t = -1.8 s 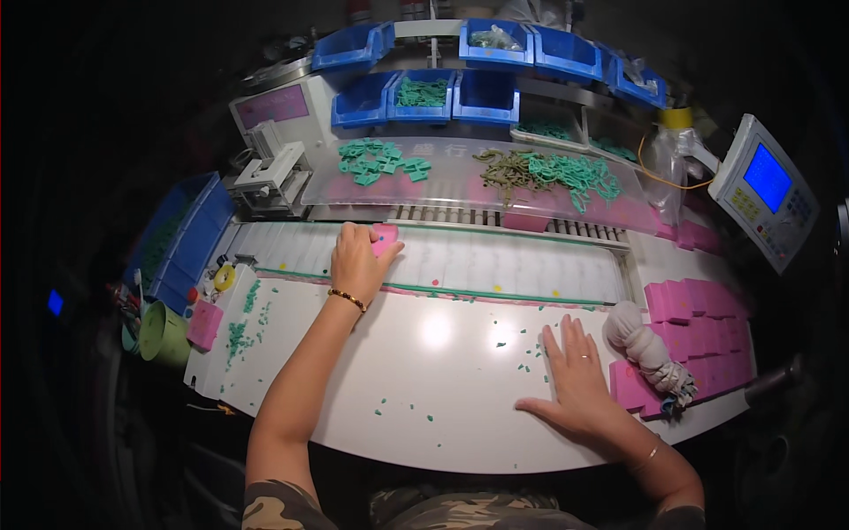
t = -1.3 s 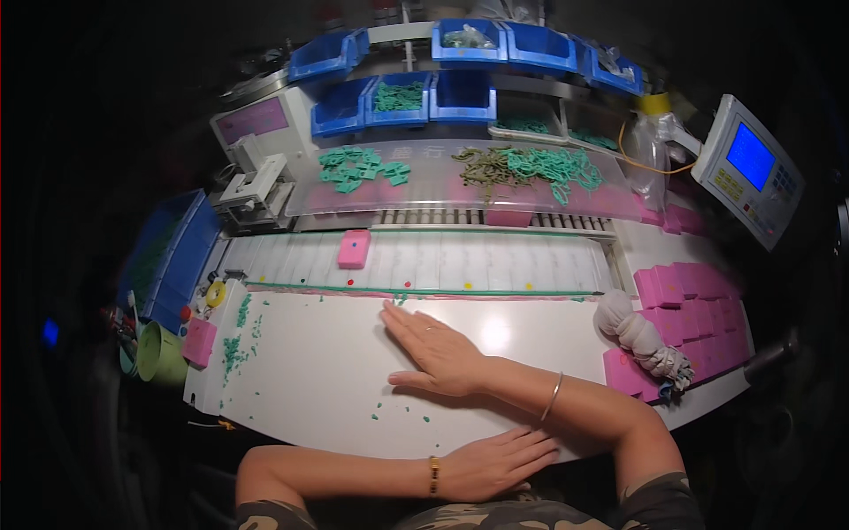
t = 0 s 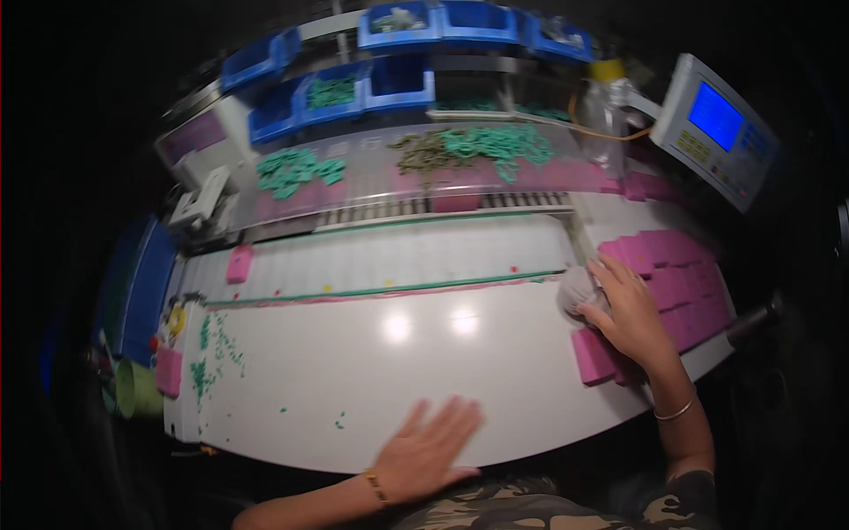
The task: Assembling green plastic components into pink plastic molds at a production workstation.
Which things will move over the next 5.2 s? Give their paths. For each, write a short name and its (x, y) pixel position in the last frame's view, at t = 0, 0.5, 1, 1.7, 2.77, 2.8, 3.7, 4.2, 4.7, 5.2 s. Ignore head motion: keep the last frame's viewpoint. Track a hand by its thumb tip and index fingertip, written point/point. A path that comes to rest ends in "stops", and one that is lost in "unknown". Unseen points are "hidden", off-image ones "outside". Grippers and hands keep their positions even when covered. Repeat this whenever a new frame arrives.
knotted gray cloth pouch: (593, 305) (590, 303) (721, 319) (716, 309) (627, 377) (617, 376) (528, 361) (577, 367) stops
double row of pink molds: (679, 302) (679, 302) (663, 315) (658, 307) (510, 367) (496, 369) (379, 364) (347, 349) stops
pink mold with yellow-stained cavity: hidden hidden hidden hidden (589, 389) (579, 390) (468, 376) (470, 385) stops
left hand: (476, 474)/(477, 414) (302, 350)/(278, 302) (623, 389)/(632, 327) (650, 344)/(647, 301) (466, 403)/(483, 353) (443, 405)/(461, 355) (255, 380)/(263, 346) (579, 296)/(590, 260) (612, 280)/(617, 227) (616, 293)/(601, 239)
right hand: (589, 306)/(600, 262) (584, 323)/(589, 277) (715, 296)/(717, 287) (715, 276)/(707, 283) (638, 332)/(640, 322) (626, 334)/(632, 324) (506, 323)/(496, 346) (620, 299)/(622, 300) (694, 260)/(712, 258) (703, 236)/(720, 238)

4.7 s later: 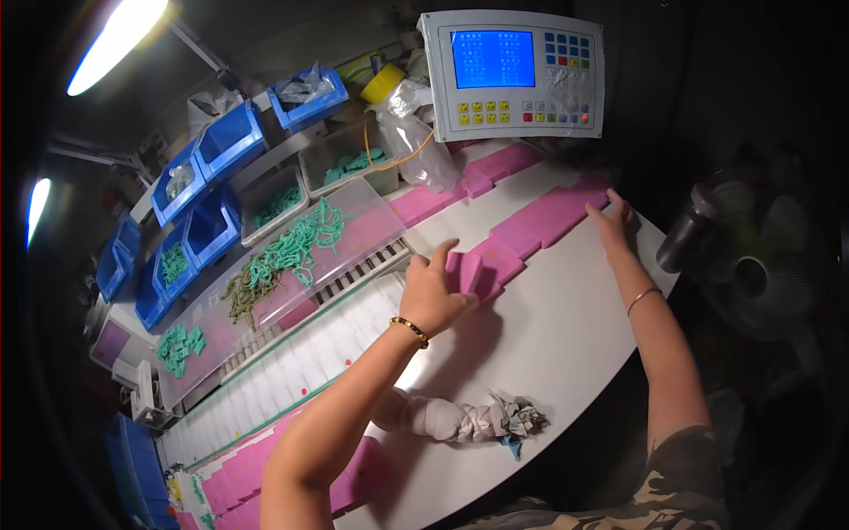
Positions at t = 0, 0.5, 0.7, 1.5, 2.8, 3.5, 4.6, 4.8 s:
knotted gray cloth pouch: (454, 420) (454, 420) (454, 420) (454, 420) (454, 420) (454, 420) (404, 421) (418, 416)
row of pink molds: (533, 231) (530, 235) (528, 236) (552, 287) (555, 315) stops
row of pink molds: (464, 184) (464, 184) (464, 184) (464, 184) (457, 192) (531, 239) (523, 277) (523, 277)
left hand: (474, 303)/(456, 245) (492, 309)/(450, 264) (500, 308)/(460, 255) (514, 378)/(479, 316) (415, 232)/(396, 208) (497, 292)/(473, 270) (236, 409)/(220, 378) (287, 465)/(262, 435)
right hand: (585, 207)/(607, 192) (586, 175)/(608, 164) (570, 179)/(593, 163) (597, 230)/(609, 213) (514, 163)/(517, 145) (576, 206)/(581, 186) (419, 464)/(381, 422) (428, 424)/(383, 405)

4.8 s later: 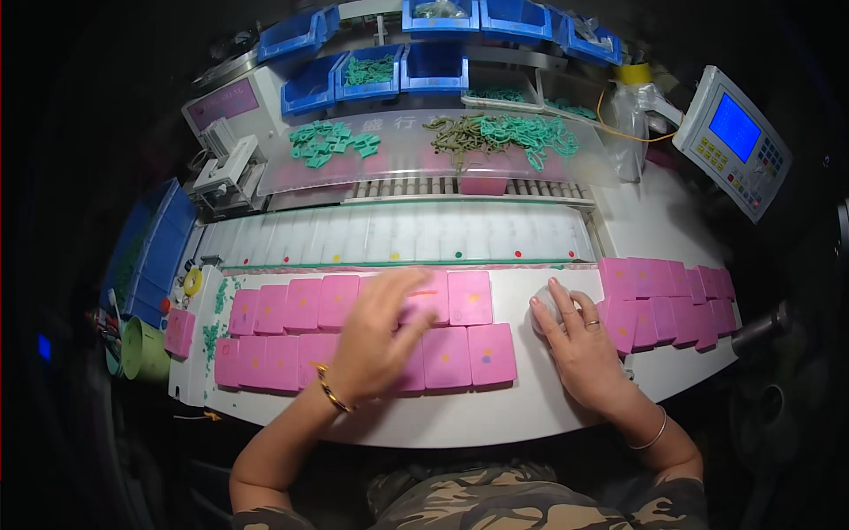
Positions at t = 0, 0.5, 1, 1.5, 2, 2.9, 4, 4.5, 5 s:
knotted gray cloth pouch: (564, 331) (587, 312) (590, 328) stops
pink mold with yellow-stained cavity: (491, 354) (503, 370) (515, 349) (493, 370) (444, 345) (459, 370) (480, 398) (480, 396) (481, 381)
small green molded part: hidden hidden hidden (476, 373) (436, 317) (459, 355) (478, 343) stops
left hand: (425, 313)/(415, 268) (507, 394)/(533, 333) (500, 397)/(497, 314) (495, 408)/(494, 325) (400, 286)/(452, 300) (438, 315)/(457, 325) (486, 353)/(479, 341) (486, 355)/(480, 346) (482, 347)/(477, 333)
right hand: (555, 345)/(538, 306) (549, 336)/(548, 292) (504, 384)/(518, 316) (512, 400)/(498, 331) (455, 414)/(464, 383) (473, 362)/(475, 346) (508, 342)/(506, 318) (512, 338)/(515, 328) (530, 314)/(522, 323)

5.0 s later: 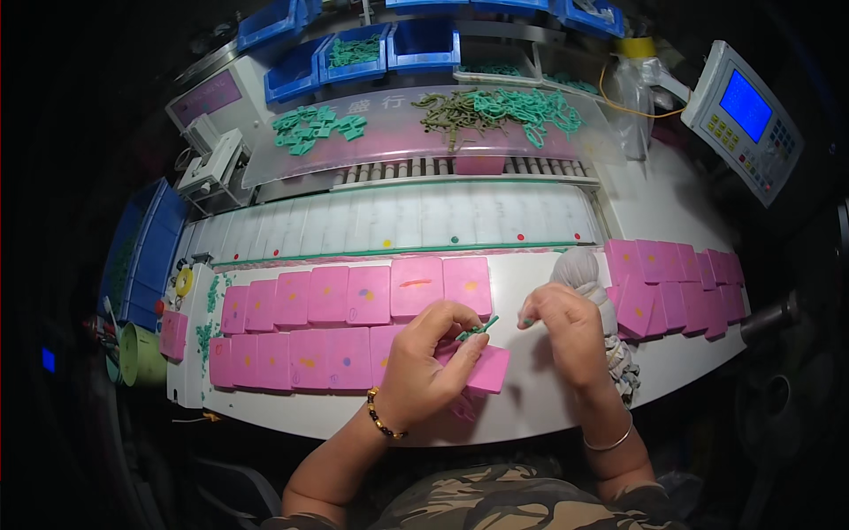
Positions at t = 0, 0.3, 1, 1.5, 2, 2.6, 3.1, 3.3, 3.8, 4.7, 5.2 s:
pink mold with yellow-stained cavity: (479, 378) (483, 378) (481, 407) (480, 414) (482, 405) (486, 393) (488, 397) (491, 398) (492, 396) (488, 390) (483, 400)
small green molded part: (475, 331) (484, 337) (504, 324) (496, 333) (505, 334) (503, 338) (506, 347) (506, 350) (508, 351) (504, 346) (512, 335)
left hand: (479, 341)/(473, 327) (489, 344)/(485, 333) (491, 361)/(492, 337) (495, 364)/(508, 361) (495, 362)/(493, 345) (491, 355)/(484, 344) (494, 357)/(487, 337) (498, 361)/(489, 341) (500, 364)/(490, 349) (494, 360)/(481, 350) (485, 353)/(485, 337)
right hand: (531, 305)/(523, 314) (508, 331)/(510, 327) (526, 310)/(521, 312) (518, 311)/(512, 322) (526, 315)/(526, 320) (524, 325)/(523, 323) (526, 321)/(525, 328) (524, 324)/(523, 329) (525, 326)/(523, 329) (518, 326)/(522, 326) (530, 313)/(530, 314)

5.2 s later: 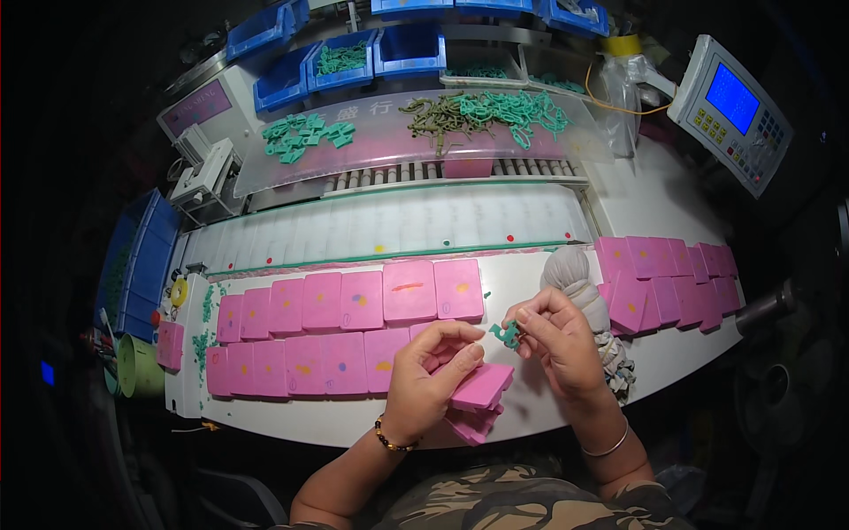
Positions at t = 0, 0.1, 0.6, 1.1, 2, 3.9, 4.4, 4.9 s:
small green molded part: (505, 335) (505, 335) (500, 338) (501, 340) (502, 334) (497, 332) (497, 331) (488, 335)
left hand: (479, 354)/(478, 338) (477, 353)/(478, 328) (475, 350)/(478, 333) (479, 353)/(480, 343) (481, 357)/(480, 347) (483, 360)/(483, 358) (483, 363)/(480, 362) (482, 360)/(490, 346)
right hand: (523, 312)/(522, 313) (522, 312)/(522, 314) (518, 317)/(521, 319) (520, 317)/(522, 320) (520, 321)/(520, 317) (522, 326)/(520, 321) (522, 329)/(519, 318) (515, 340)/(514, 326)

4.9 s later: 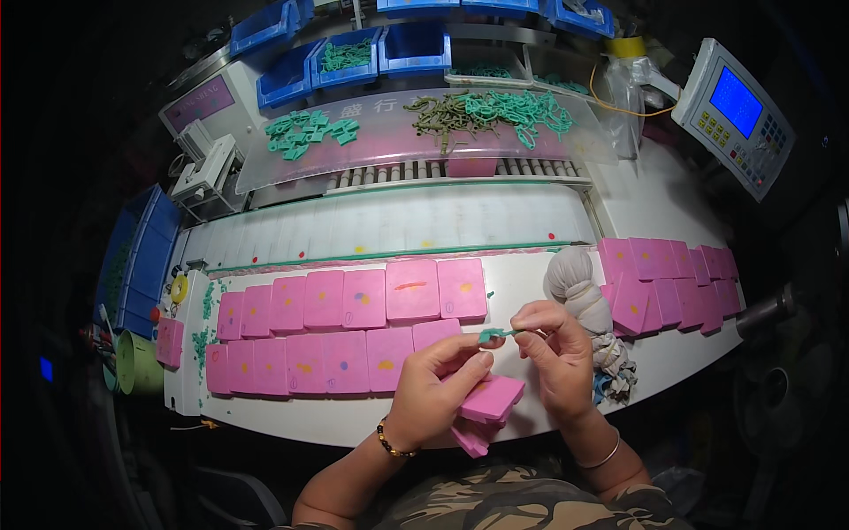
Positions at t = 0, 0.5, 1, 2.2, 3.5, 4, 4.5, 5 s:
knotted gray cloth pouch: (594, 317) (594, 317) (594, 317) (594, 317) (578, 299) (505, 327) (486, 337) (504, 347)
pink mold with yellow-stained cavity: (486, 409) (484, 407) (480, 400) (284, 285) (442, 329) (448, 374) (439, 355) (394, 329)
left hand: (486, 360)/(493, 346) (478, 357)/(488, 332) (481, 358)/(479, 346) (261, 252)/(279, 237) (400, 260)/(460, 278) (413, 278)/(467, 306) (405, 281)/(459, 299) (334, 299)/(370, 259)
right hand: (519, 340)/(518, 326) (515, 342)/(514, 330) (514, 342)/(511, 330) (496, 358)/(498, 337) (578, 325)/(575, 267) (516, 348)/(474, 317) (510, 363)/(454, 340) (528, 373)/(477, 348)

